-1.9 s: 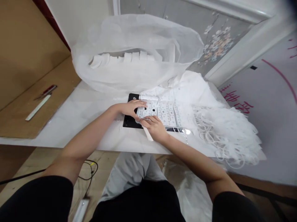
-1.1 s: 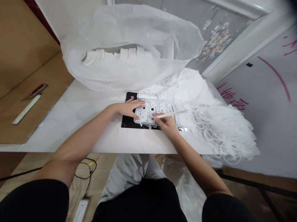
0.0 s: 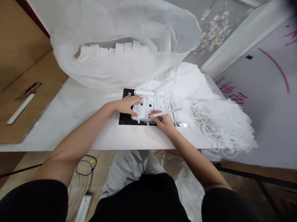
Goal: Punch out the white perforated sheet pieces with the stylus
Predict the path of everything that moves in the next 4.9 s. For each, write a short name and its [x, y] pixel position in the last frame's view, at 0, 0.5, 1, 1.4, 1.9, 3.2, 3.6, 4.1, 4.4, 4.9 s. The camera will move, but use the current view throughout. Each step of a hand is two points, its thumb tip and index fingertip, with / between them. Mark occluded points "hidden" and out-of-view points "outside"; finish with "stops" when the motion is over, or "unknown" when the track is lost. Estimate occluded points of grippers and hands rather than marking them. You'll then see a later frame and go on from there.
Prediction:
white stylus: [165, 112] [166, 113] [161, 122] [158, 121] [185, 105] [179, 114] [178, 116] [173, 127] [172, 126] [172, 123]
left hand: [139, 116]/[144, 103] [139, 116]/[144, 103] [139, 116]/[144, 103] [138, 117]/[144, 103] [137, 117]/[138, 115] [137, 118]/[135, 121] [138, 117]/[136, 118] [148, 113]/[145, 114] [155, 125]/[158, 123] [154, 123]/[156, 124]
right hand: [151, 116]/[149, 116] [151, 116]/[149, 117] [150, 119]/[147, 119] [152, 116]/[149, 116] [169, 102]/[166, 105] [164, 118]/[162, 119] [163, 119]/[161, 120] [163, 122]/[159, 122] [163, 121]/[160, 122] [165, 118]/[161, 119]

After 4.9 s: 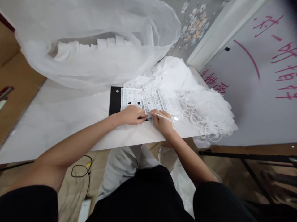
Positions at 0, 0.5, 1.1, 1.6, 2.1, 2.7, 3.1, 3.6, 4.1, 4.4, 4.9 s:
white stylus: [161, 116] [175, 112] [176, 112] [174, 116] [171, 114] [183, 107] [168, 84] [165, 86] [171, 83] stops
left hand: [144, 118]/[146, 119] [144, 118]/[150, 117] [144, 118]/[149, 117] [144, 118]/[149, 117] [143, 118]/[150, 116] [147, 118]/[148, 117] [148, 117]/[145, 118] [161, 113]/[159, 116] [158, 114]/[159, 117] [159, 115]/[160, 117] [157, 114]/[157, 116]
right hand: [154, 112]/[150, 113] [165, 113]/[162, 112] [163, 114]/[161, 114] [162, 115]/[159, 115] [163, 111]/[159, 112] [172, 105]/[168, 108] [157, 90]/[156, 93] [156, 89]/[155, 93] [160, 85]/[158, 89] stops

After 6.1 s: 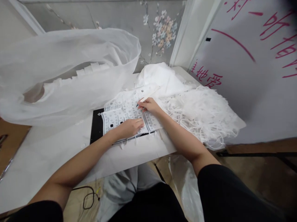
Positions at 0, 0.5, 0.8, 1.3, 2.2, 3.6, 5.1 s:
left hand: [142, 125]/[141, 129] [144, 131]/[143, 133] [143, 129]/[141, 133] [142, 134]/[145, 135] [138, 134]/[136, 136] [142, 131]/[141, 134] [142, 131]/[143, 134]

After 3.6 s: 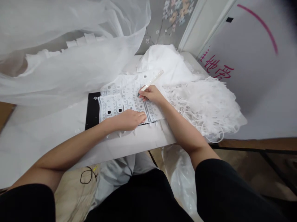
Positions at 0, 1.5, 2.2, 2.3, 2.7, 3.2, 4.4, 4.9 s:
white stylus: [150, 83] [149, 84] [148, 86] [147, 86] [141, 90] [143, 92] [138, 105] [155, 94]
white perforated sheet: [131, 101] [131, 102] [130, 102] [130, 102] [130, 111] [131, 112] [133, 114] [134, 113]
left hand: [141, 120]/[140, 123] [142, 120]/[142, 123] [136, 124]/[136, 125] [137, 124]/[137, 126] [143, 127]/[135, 128] [134, 109]/[123, 112] [136, 111]/[131, 93] [136, 112]/[133, 93]
right hand: [136, 92]/[140, 93] [137, 93]/[139, 95] [138, 96]/[141, 99] [138, 97]/[142, 100] [129, 98]/[130, 100] [132, 101]/[132, 102] [134, 101]/[132, 102] [146, 96]/[146, 98]

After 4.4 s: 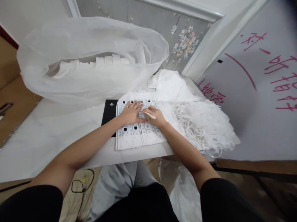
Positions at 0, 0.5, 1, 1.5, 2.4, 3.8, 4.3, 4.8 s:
white stylus: [149, 115] [165, 108] [165, 108] [163, 110] [163, 120] [164, 124] [172, 126] [169, 128]
left hand: [147, 120]/[143, 104] [147, 121]/[146, 104] [147, 120]/[150, 111] stops
right hand: [146, 111]/[143, 112] [157, 108]/[156, 110] [154, 111]/[153, 111] [153, 112]/[151, 112] [152, 121]/[151, 122] [158, 121]/[155, 120] [160, 127]/[158, 126] [159, 127]/[155, 127]

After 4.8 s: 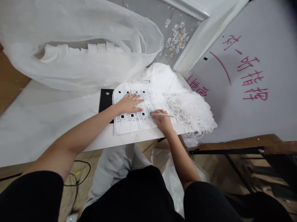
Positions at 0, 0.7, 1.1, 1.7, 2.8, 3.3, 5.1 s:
white stylus: [162, 115] [182, 108] [170, 89] [159, 99] [162, 100] [158, 105] [164, 103]
left hand: [143, 110]/[144, 99] [140, 117]/[143, 100] [134, 120]/[139, 103] [143, 106]/[144, 105] [142, 107]/[143, 108] [146, 115]/[150, 109] [145, 116]/[150, 110]
right hand: [153, 114]/[151, 114] [172, 102]/[170, 101] [159, 90]/[158, 93] [155, 100]/[153, 101] [153, 103]/[151, 104] [154, 103]/[151, 103] [160, 102]/[157, 103]

